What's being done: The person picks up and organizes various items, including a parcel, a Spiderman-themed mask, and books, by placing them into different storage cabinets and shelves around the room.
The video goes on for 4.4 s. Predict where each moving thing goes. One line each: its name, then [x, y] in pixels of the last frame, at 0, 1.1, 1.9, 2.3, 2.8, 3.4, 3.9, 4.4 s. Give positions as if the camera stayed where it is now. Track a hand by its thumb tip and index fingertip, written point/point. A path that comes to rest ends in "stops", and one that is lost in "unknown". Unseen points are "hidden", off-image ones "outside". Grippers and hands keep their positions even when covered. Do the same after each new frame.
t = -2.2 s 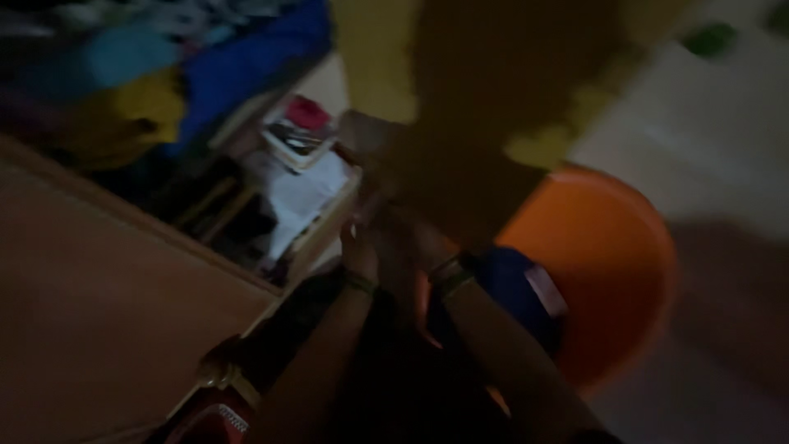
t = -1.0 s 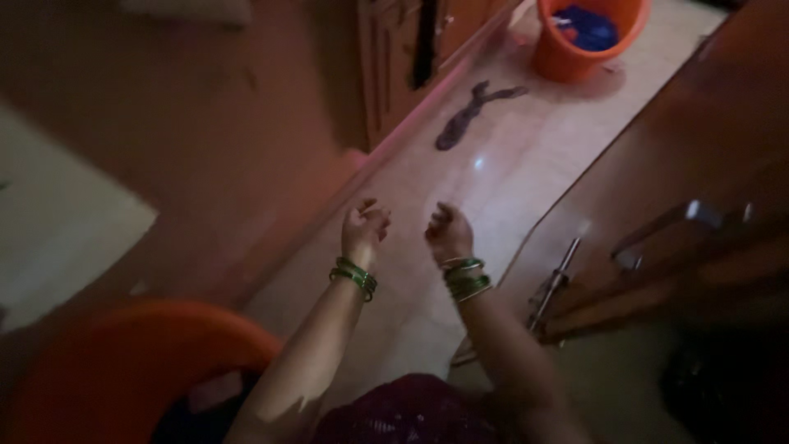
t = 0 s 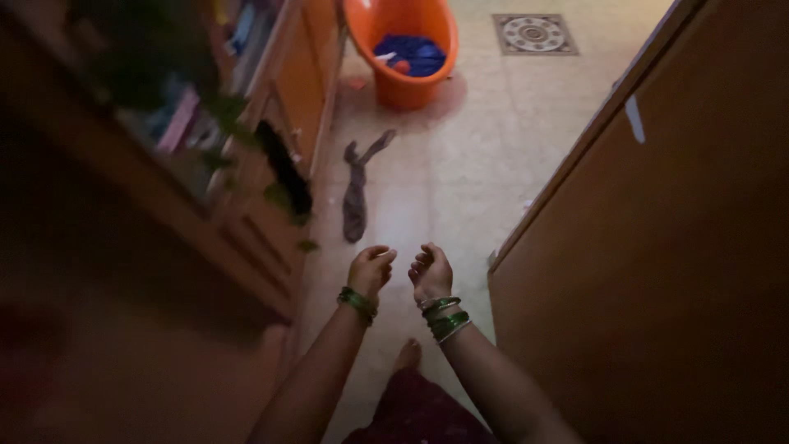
red Spiderman mask: hidden [751, 104] [751, 104] [751, 104] [751, 104] [744, 102] [767, 113] [735, 79]
left hand: [392, 247]/[388, 245] [487, 61]/[489, 65] [565, 18]/[566, 23] [623, 6]/[625, 11] outside/[672, 3] outside outside/[786, 33] [772, 41]/[767, 46]
right hand: [431, 243]/[427, 249] [526, 69]/[522, 73] [609, 62]/[603, 65] [665, 57]/[660, 59] [695, 66]/[691, 66] [769, 59]/[774, 68] [749, 69]/[754, 78] [731, 35]/[731, 38]

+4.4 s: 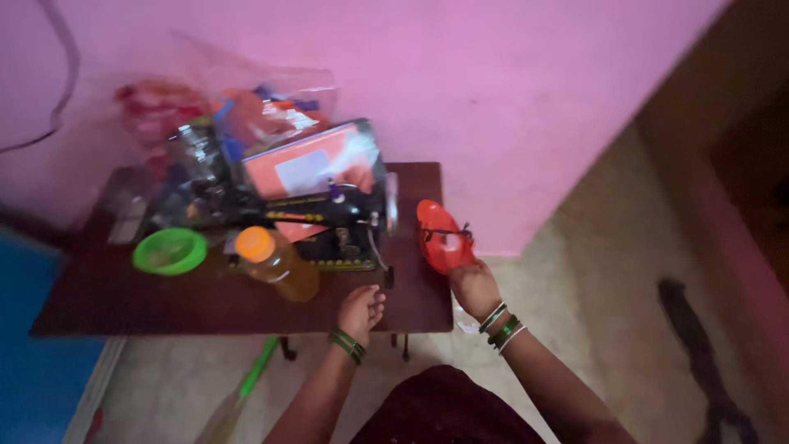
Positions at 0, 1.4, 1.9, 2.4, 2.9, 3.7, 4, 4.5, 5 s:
red Spiderman mask: [444, 238] [603, 407] outside outside outside outside outside outside outside
left hand: [373, 289]/[377, 287] [640, 418]/[646, 409] outside outside outside outside outside outside outside
right hand: [453, 280]/[450, 279] outside outside outside outside outside outside outside outside

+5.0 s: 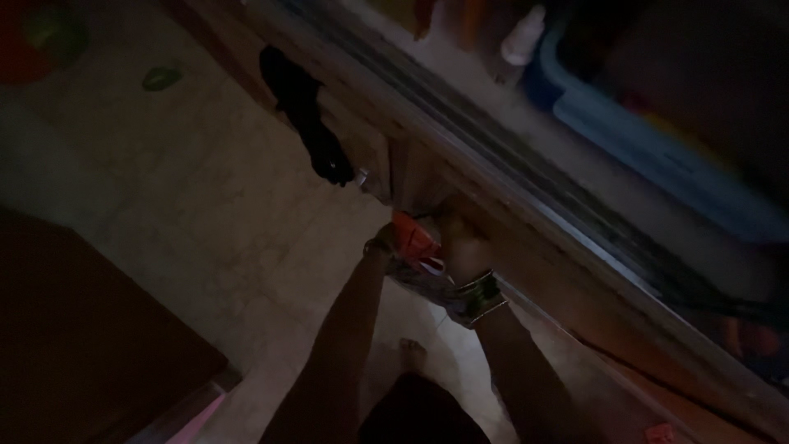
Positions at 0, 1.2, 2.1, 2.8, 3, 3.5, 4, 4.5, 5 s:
red Spiderman mask: [415, 241] [426, 244] [420, 247] [390, 231] [397, 226] [422, 232] [432, 236] [431, 251] [431, 251]
left hand: [423, 237]/[424, 222] [410, 220]/[414, 213] [414, 250]/[426, 225] [382, 223]/[372, 203] [396, 232]/[373, 195] [428, 240]/[421, 203] [431, 232]/[403, 185] [378, 233]/[365, 215] [385, 246]/[372, 217]
right hand: [446, 231]/[449, 226] [454, 236]/[455, 232] [428, 234]/[431, 225] [406, 230]/[411, 218] [422, 221]/[429, 216] [441, 229]/[447, 214] [488, 309]/[488, 298] [465, 287]/[479, 262] [459, 294]/[477, 274]

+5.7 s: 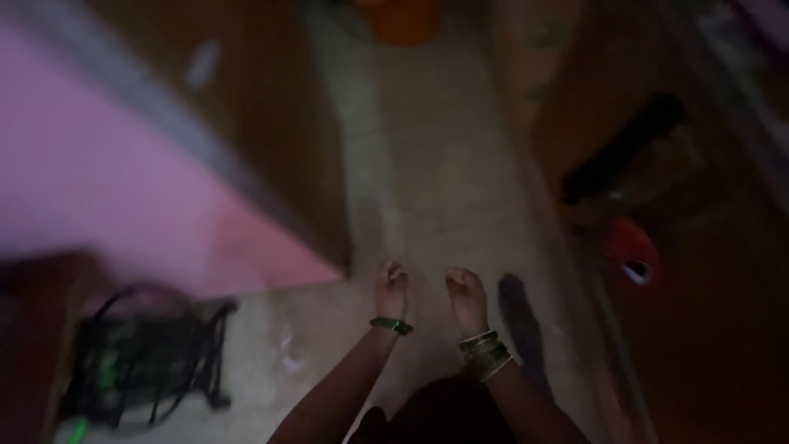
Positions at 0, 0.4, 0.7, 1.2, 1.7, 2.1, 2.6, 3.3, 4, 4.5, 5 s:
left hand: [401, 274]/[397, 257] [192, 386]/[187, 374] outside outside outside outside outside outside outside outside outside
right hand: [449, 278]/[446, 272] [260, 358]/[263, 352] outside outside outside outside outside outside outside outside outside

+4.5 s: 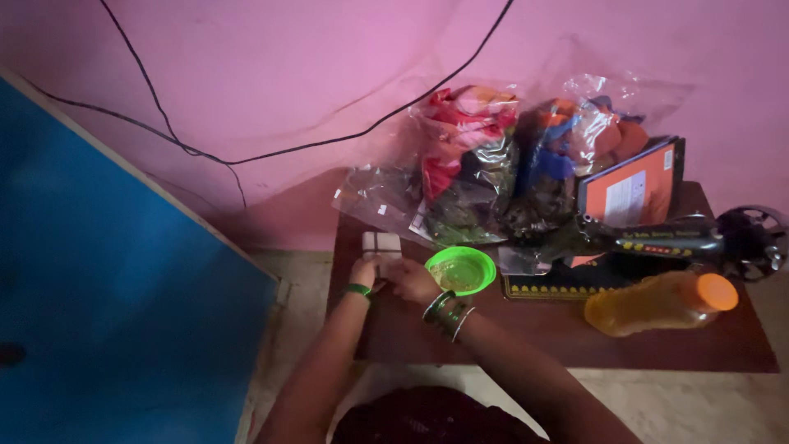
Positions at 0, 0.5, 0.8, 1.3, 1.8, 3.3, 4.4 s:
small grey case with dark crossed stripes: [381, 248] [465, 264] [601, 342] outside outside outside outside
left hand: [378, 250]/[383, 256] [456, 272]/[459, 253] [578, 338]/[596, 307] outside outside outside outside
right hand: [391, 272]/[388, 270] [489, 276]/[499, 258] [638, 342]/[658, 312] outside outside outside outside

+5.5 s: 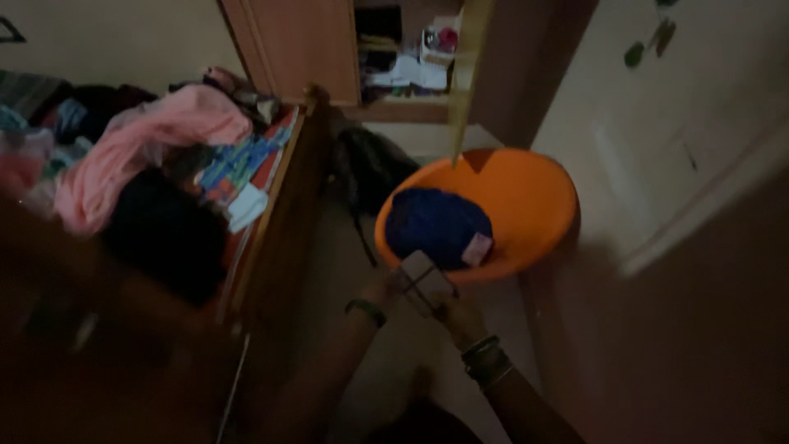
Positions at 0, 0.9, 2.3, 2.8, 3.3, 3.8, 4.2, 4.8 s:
small grey case with dark crossed stripes: [424, 282] [382, 145] [388, 71] hidden hidden hidden hidden hidden
left hand: [396, 276]/[401, 274] [378, 151]/[380, 152] [377, 106]/[378, 105] [379, 128]/[377, 131] [388, 107]/[387, 110] [413, 83]/[412, 86] [464, 119]/[461, 120] [502, 333]/[493, 330]
right hand: [437, 293]/[429, 291] [388, 138]/[389, 137] [389, 73]/[391, 69] [403, 69]/[399, 69] [402, 58]/[402, 58] [431, 75]/[428, 77] [478, 127]/[472, 128] [471, 367]/[466, 362]

